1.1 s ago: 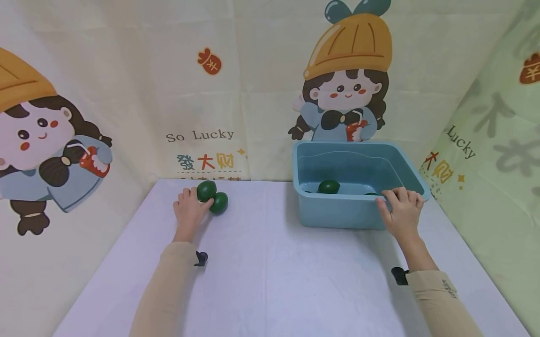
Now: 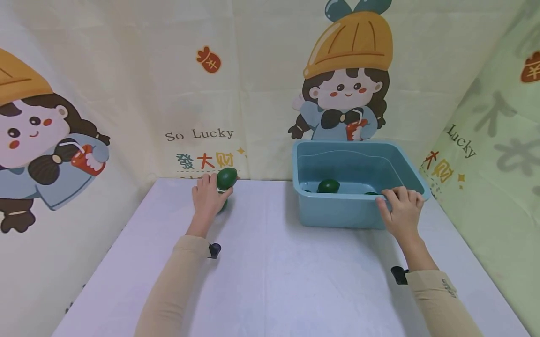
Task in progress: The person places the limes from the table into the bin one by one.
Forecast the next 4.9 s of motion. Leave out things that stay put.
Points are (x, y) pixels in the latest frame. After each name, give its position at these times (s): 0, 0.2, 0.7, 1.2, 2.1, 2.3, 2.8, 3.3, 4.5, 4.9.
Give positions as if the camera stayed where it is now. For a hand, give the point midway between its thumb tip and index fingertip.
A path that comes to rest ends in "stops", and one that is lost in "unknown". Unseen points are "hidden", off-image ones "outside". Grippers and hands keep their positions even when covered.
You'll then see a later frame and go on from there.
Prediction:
green lime: (226, 179) (231, 176) (243, 173) (254, 167) (274, 158) (277, 157) (289, 156) (297, 157) (322, 167) (327, 170)
left hand: (222, 183) (227, 180) (238, 177) (250, 171) (269, 162) (272, 161) (286, 160) (294, 162) (319, 171) (323, 173)

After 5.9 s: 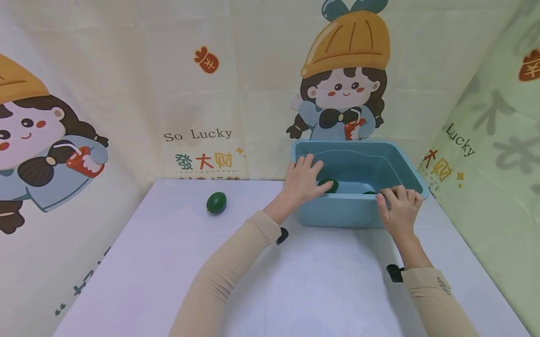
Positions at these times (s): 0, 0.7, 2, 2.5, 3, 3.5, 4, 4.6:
left hand: (328, 174) (320, 172) (289, 177) (274, 180) (259, 183) (245, 184) (232, 185) (222, 186)

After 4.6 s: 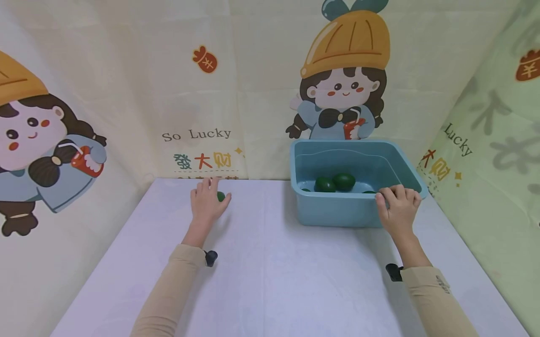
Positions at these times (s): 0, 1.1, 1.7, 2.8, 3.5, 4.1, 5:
left hand: (222, 186) (210, 201) (211, 204) (212, 208) (212, 208) (213, 208) (220, 202)

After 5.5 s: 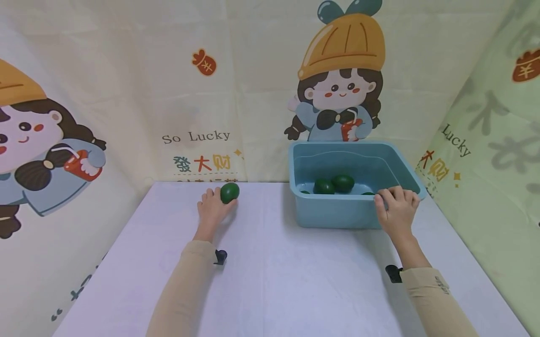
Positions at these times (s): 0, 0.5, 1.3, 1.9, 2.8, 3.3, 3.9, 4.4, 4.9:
green lime: (229, 193) (238, 187) (258, 172) (275, 167) (298, 165) (307, 166) (318, 169) (325, 173) (335, 177)
left hand: (226, 197) (234, 189) (256, 176) (272, 171) (297, 169) (305, 170) (315, 172) (324, 175) (332, 178)

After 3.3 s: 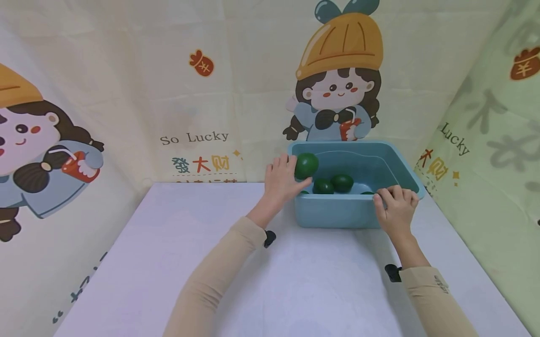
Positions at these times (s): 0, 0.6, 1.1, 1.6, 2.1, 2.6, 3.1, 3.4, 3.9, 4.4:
green lime: (305, 167) (316, 169) (324, 173) (333, 177) (340, 178) (343, 179) (349, 187) (353, 192) stops
left hand: (304, 170) (314, 172) (322, 176) (331, 178) (338, 179) (341, 181) (341, 180) (337, 182) (330, 185) unknown

